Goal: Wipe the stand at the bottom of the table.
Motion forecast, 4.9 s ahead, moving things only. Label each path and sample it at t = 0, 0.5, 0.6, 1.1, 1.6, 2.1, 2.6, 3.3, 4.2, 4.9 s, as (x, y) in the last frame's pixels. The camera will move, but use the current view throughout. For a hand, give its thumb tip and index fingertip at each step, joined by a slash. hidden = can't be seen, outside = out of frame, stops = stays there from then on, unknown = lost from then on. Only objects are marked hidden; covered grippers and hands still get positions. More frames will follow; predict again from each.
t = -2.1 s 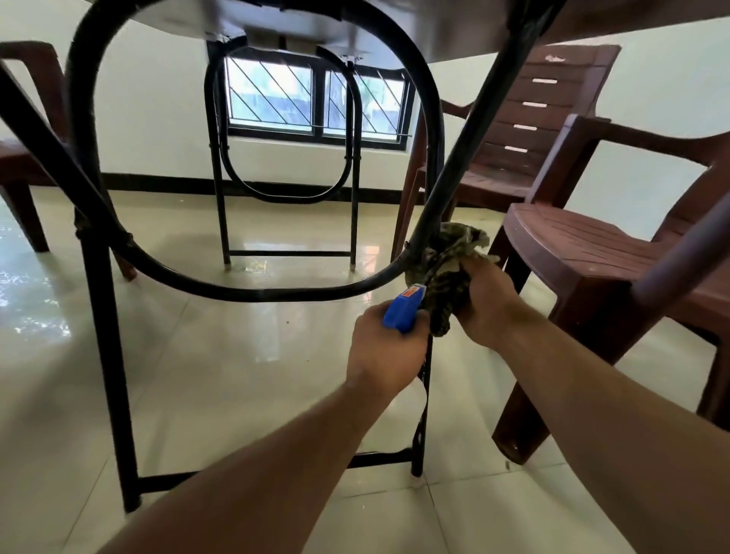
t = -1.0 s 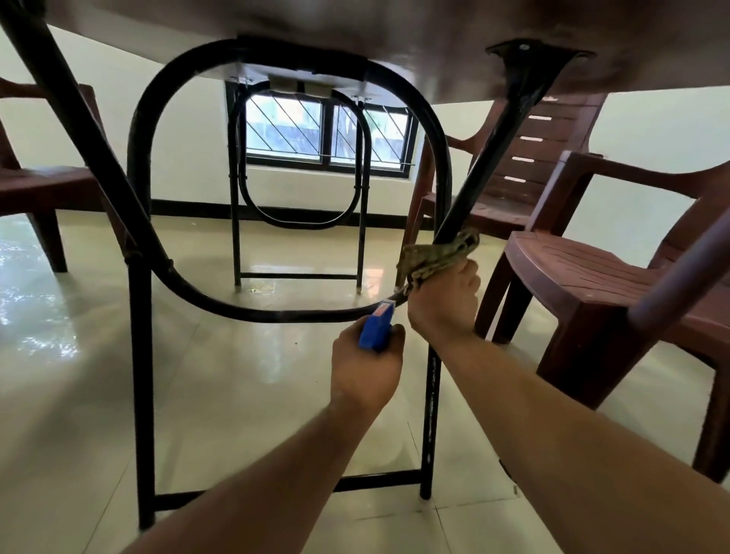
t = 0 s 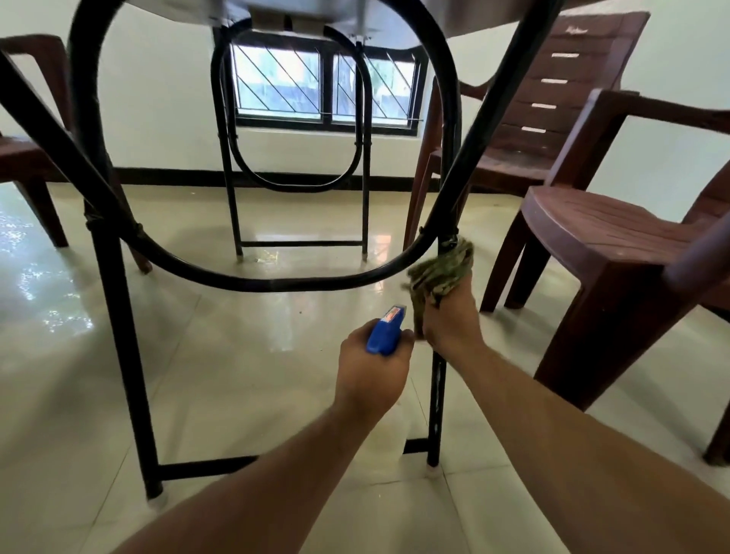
spray bottle with blue nozzle: (383, 345) (380, 356) (378, 363) (378, 377) (374, 385) (390, 419) (378, 422) (371, 432) (393, 350) (331, 396)
green checked rag: (438, 278) (437, 403) (436, 380) (438, 339) (442, 371) (434, 425) (421, 484) (432, 425) (454, 253) (407, 459)
left hand: (410, 330)/(407, 334) (402, 345)/(398, 354) (399, 350)/(395, 359) (398, 365)/(398, 374) (393, 371)/(389, 381) (409, 410)/(402, 420) (400, 411)/(388, 424) (392, 420)/(382, 431) (413, 340)/(409, 342) (349, 384)/(339, 395)
right hand: (422, 284)/(440, 264) (431, 400)/(432, 386) (429, 394)/(427, 377) (429, 359)/(455, 309) (447, 407)/(422, 369) (445, 470)/(426, 434) (414, 512)/(414, 452) (433, 417)/(415, 423) (455, 237)/(436, 250) (400, 479)/(405, 434)

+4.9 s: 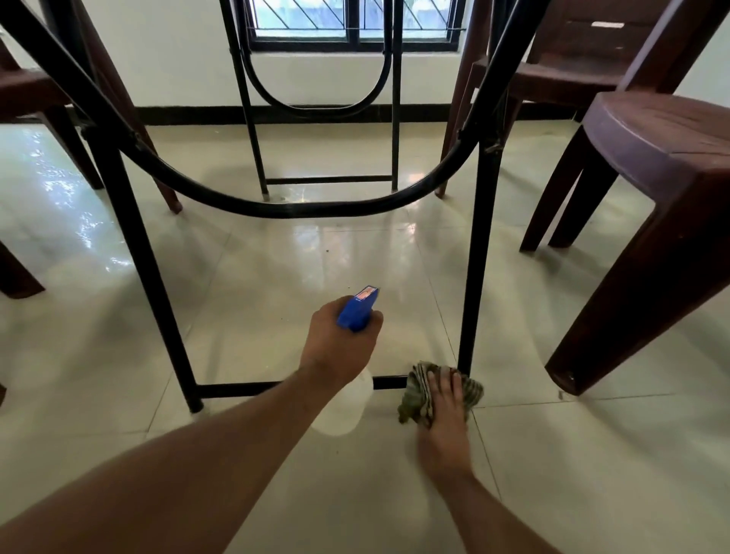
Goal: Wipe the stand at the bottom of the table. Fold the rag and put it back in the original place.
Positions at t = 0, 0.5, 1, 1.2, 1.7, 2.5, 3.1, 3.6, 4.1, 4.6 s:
spray bottle with blue nozzle: (354, 326) (318, 366) (315, 385) (306, 365) hidden hidden hidden hidden hidden hidden
green checked rag: (433, 392) (444, 398) (414, 378) (425, 370) hidden hidden hidden hidden hidden hidden
left hand: (372, 314)/(362, 326) (344, 359)/(331, 370) (375, 383)/(313, 414) (389, 380)/(309, 427) unknown
right hand: (426, 410)/(432, 368) (444, 408)/(451, 378) (394, 353)/(393, 365) (425, 331)/(387, 328) unknown

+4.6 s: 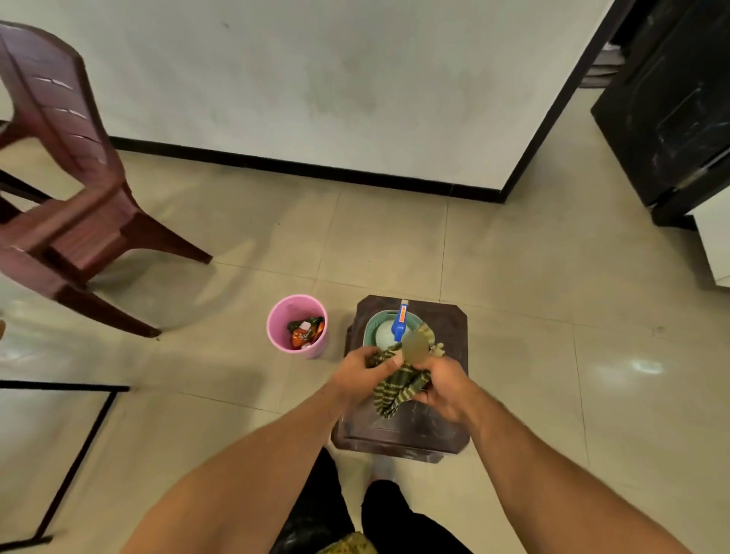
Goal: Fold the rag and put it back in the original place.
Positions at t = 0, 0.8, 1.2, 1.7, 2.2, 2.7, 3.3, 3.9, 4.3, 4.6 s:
green checked rag: (401, 375) (385, 364) (380, 360) (364, 340) (307, 328) (334, 371) (373, 390) (394, 405) (385, 376) (379, 392)
left hand: (407, 358)/(391, 359) (328, 368)/(328, 361) (327, 321)/(331, 318) (351, 275)/(369, 278) (269, 243)/(256, 234) (302, 370)/(330, 385) (313, 368)/(318, 370) (301, 356)/(304, 355) (300, 348)/(284, 342) (296, 357)/(291, 347)
right hand: (414, 366)/(404, 358) (436, 377)/(429, 360) (438, 390)/(419, 392) (380, 368)/(390, 356) (360, 310)/(346, 320) (325, 360)/(317, 344) (405, 371)/(385, 370) (451, 371)/(438, 374) (455, 361)/(471, 329) (463, 368)/(464, 351)

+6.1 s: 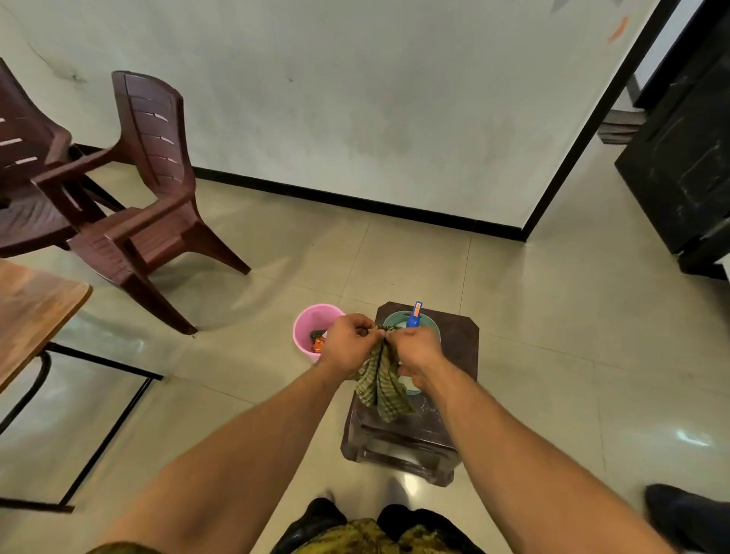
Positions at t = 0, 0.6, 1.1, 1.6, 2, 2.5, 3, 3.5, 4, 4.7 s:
green checked rag: (381, 375) (378, 357) (383, 330) (386, 305) (372, 356) (385, 315) (376, 350) (384, 356) (399, 342) (395, 358)
left hand: (382, 335)/(378, 337) (368, 342)/(382, 332) (340, 317)/(346, 313) (355, 267)/(379, 289) (351, 344)/(354, 338) (359, 303)/(365, 298) (355, 335)/(340, 308) (354, 345)/(356, 340) (370, 327)/(365, 319) (387, 349)/(396, 348)
right hand: (385, 336)/(384, 341) (408, 342)/(414, 314) (423, 316)/(420, 321) (430, 260)/(401, 295) (400, 352)/(402, 358) (420, 333)/(410, 328) (410, 327)/(414, 325) (404, 353)/(404, 352) (418, 326)/(414, 329) (421, 362)/(408, 344)

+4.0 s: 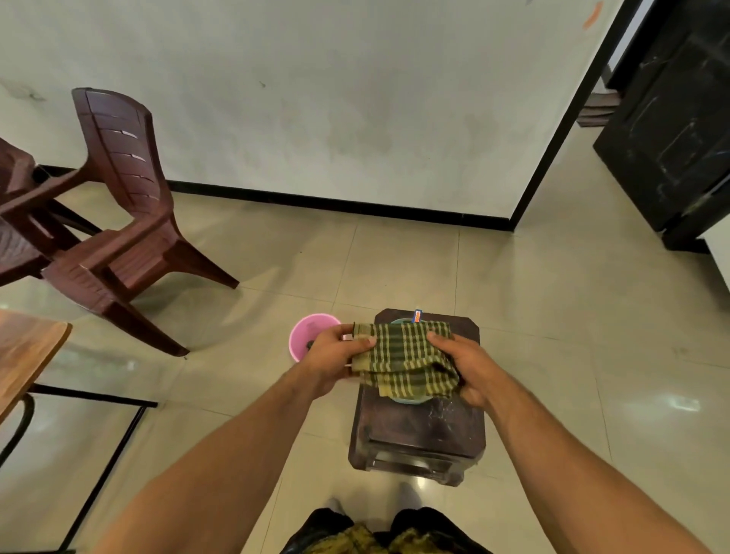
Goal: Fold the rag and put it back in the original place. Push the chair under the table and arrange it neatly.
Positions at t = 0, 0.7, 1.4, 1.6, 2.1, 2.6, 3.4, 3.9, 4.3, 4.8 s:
green checked rag: (404, 359) (402, 375) (417, 374) (416, 356) (414, 379) (412, 388) stops
left hand: (374, 347)/(367, 338) (393, 367)/(401, 364) (400, 370)/(400, 372) (400, 361)/(400, 363) (396, 387)/(386, 385) (389, 402)/(370, 389) outside outside unknown
right hand: (424, 342)/(418, 344) (429, 380)/(414, 361) (431, 369)/(431, 372) (432, 359)/(430, 362) (427, 389)/(431, 393) (431, 386)/(446, 380) outside/(178, 507) outside outside unknown

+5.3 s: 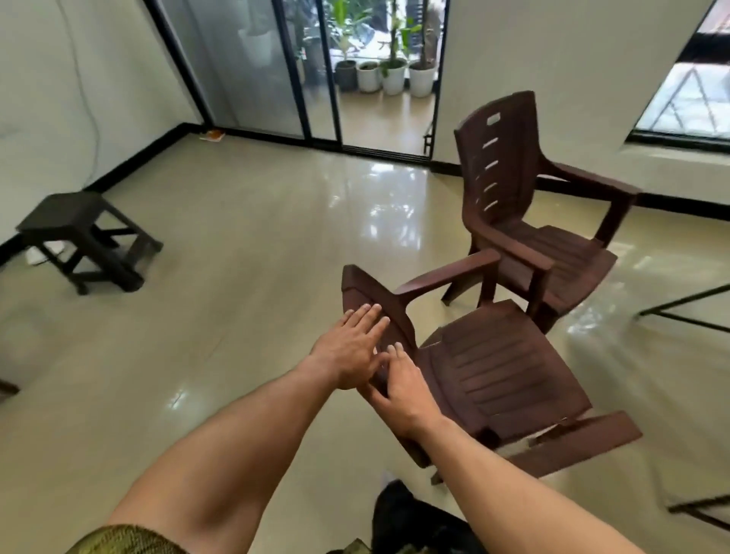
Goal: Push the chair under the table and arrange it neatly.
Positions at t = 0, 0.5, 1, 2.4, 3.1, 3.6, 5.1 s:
maroon plastic armchair: (462, 371) (466, 382) (460, 378) (636, 369) (638, 352) (642, 338) (573, 166)
left hand: (390, 348)/(387, 312) (393, 340)/(411, 314) (380, 340)/(411, 318) (597, 306)/(629, 306) (575, 308)/(622, 315) (572, 308)/(620, 312) (530, 142)/(548, 143)
right hand: (359, 379)/(385, 342) (353, 358)/(397, 336) (334, 346)/(385, 383) (584, 297)/(603, 347) (575, 340)/(587, 363) (576, 335)/(584, 358) (525, 135)/(551, 153)

